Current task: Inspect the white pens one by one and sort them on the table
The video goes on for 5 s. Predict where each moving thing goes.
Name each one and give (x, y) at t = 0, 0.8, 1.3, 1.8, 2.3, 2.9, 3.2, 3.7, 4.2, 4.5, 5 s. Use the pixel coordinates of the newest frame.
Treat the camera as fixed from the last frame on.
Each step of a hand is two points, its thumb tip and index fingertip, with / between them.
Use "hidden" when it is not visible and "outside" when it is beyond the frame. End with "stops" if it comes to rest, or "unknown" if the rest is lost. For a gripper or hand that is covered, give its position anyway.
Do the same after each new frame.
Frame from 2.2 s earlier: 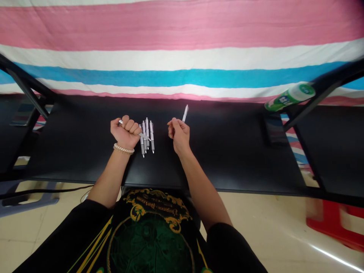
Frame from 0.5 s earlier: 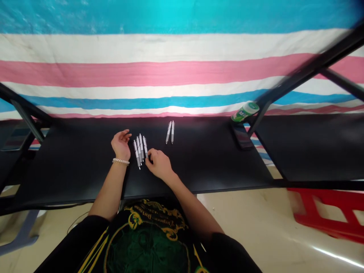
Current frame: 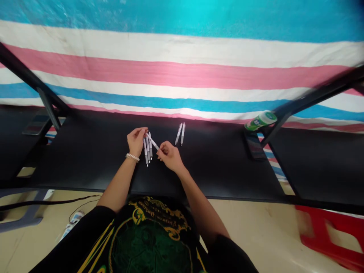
white pen with grey grip: (155, 145) (153, 137) (154, 136) (154, 135) (154, 135) (152, 134) (156, 135) stops
right hand: (158, 150)/(160, 150) (161, 141)/(157, 142) (162, 142)/(159, 138) (163, 139)/(161, 136) (162, 140)/(161, 135) (163, 140)/(162, 138) (163, 140)/(162, 139) (162, 140)/(161, 138) (162, 140)/(160, 140) (163, 140)/(161, 142) (161, 143)/(159, 145)

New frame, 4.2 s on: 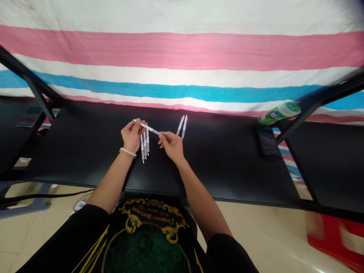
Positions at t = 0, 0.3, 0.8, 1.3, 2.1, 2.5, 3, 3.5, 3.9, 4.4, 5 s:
white pen with grey grip: (150, 129) (151, 130) (150, 130) (138, 138) (158, 131) (172, 130) stops
white pen with grey grip: (148, 142) (148, 142) (148, 142) (148, 142) (148, 142) (148, 142) (148, 152) (149, 140) (149, 132) stops
left hand: (140, 119)/(141, 120) (141, 119)/(142, 120) (141, 119)/(142, 119) (123, 119)/(129, 122) (139, 118)/(145, 116) (151, 132)/(151, 123) (148, 132)/(151, 129) (151, 125)/(150, 122) (143, 120)/(143, 116) (143, 120)/(142, 117) (141, 120)/(140, 119)
right hand: (160, 134)/(158, 134) (161, 134)/(159, 136) (159, 137)/(157, 139) (155, 138)/(155, 142) (156, 142)/(153, 142) (161, 139)/(160, 139) (151, 148)/(151, 143) (150, 148)/(149, 144) (155, 137)/(152, 139) (160, 137)/(156, 136) (159, 137)/(156, 133)

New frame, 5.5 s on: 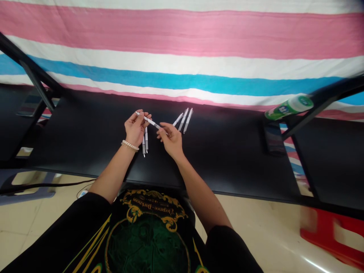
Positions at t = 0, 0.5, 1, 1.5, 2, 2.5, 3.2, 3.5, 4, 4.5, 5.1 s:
right hand: (160, 129)/(159, 124) (165, 127)/(164, 123) (161, 129)/(161, 126) (160, 130)/(159, 128) (159, 131)/(157, 131) (158, 131)/(157, 130) (159, 131)/(157, 130) (159, 131)/(159, 129) (158, 131)/(158, 130) stops

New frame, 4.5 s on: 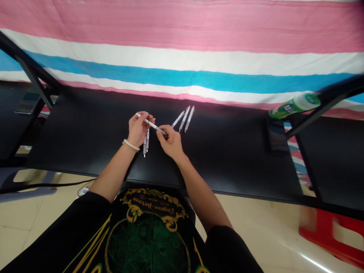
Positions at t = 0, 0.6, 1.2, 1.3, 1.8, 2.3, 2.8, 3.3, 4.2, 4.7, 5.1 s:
white pen with grey grip: (152, 124) (152, 125) (154, 121) (155, 120) (155, 122) (156, 123) (139, 128) (139, 125) (154, 127) (176, 129) (179, 126)
left hand: (148, 112)/(147, 114) (148, 113)/(147, 114) (142, 108)/(149, 112) (147, 109)/(152, 111) (153, 115)/(152, 115) (154, 116)/(152, 116) (124, 106)/(130, 122) (121, 107)/(129, 123) (137, 104)/(153, 113) (134, 108)/(140, 109) (140, 112)/(139, 116)
right hand: (158, 131)/(158, 130) (158, 131)/(157, 131) (161, 129)/(159, 130) (161, 129)/(159, 130) (163, 128)/(158, 131) (165, 127)/(161, 136) (164, 125)/(159, 131) (166, 124)/(161, 132) (157, 138)/(157, 124) (171, 130)/(169, 127) (168, 130)/(170, 125)

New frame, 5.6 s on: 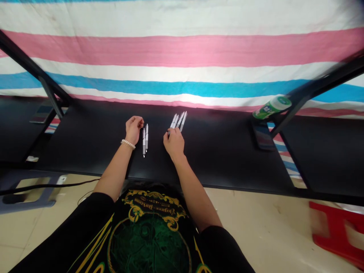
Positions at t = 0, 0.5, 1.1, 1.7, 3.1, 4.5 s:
white pen with grey grip: (147, 138) (147, 137) (159, 127) (152, 126) stops
left hand: (142, 118)/(141, 121) (143, 118)/(143, 122) (146, 118)/(147, 117) stops
right hand: (167, 132)/(167, 129) (147, 148)/(147, 143) (158, 136)/(157, 135) (159, 130)/(156, 138) (158, 131)/(159, 125) (157, 132)/(158, 127)

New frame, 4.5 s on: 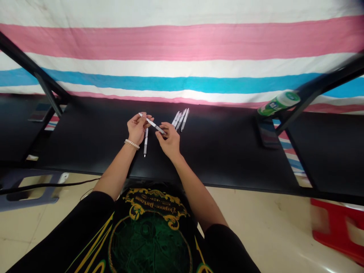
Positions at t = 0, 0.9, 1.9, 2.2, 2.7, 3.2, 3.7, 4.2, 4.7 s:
white pen with grey grip: (153, 124) (151, 124) (141, 129) (141, 131) (144, 128) (153, 127) (158, 130) (156, 130) (152, 134)
left hand: (146, 113)/(146, 114) (145, 113)/(145, 114) (133, 109)/(139, 118) (131, 112)/(134, 124) (130, 110)/(139, 122) (143, 113)/(150, 113) (142, 114)/(145, 116) (142, 114)/(143, 119) (140, 114)/(144, 119)
right hand: (157, 131)/(159, 126) (158, 131)/(157, 130) (153, 134)/(153, 137) (154, 135)/(154, 136) (150, 139)/(151, 130) (156, 138)/(152, 136) (157, 137)/(156, 136) (147, 144)/(147, 143) (144, 148)/(145, 147)

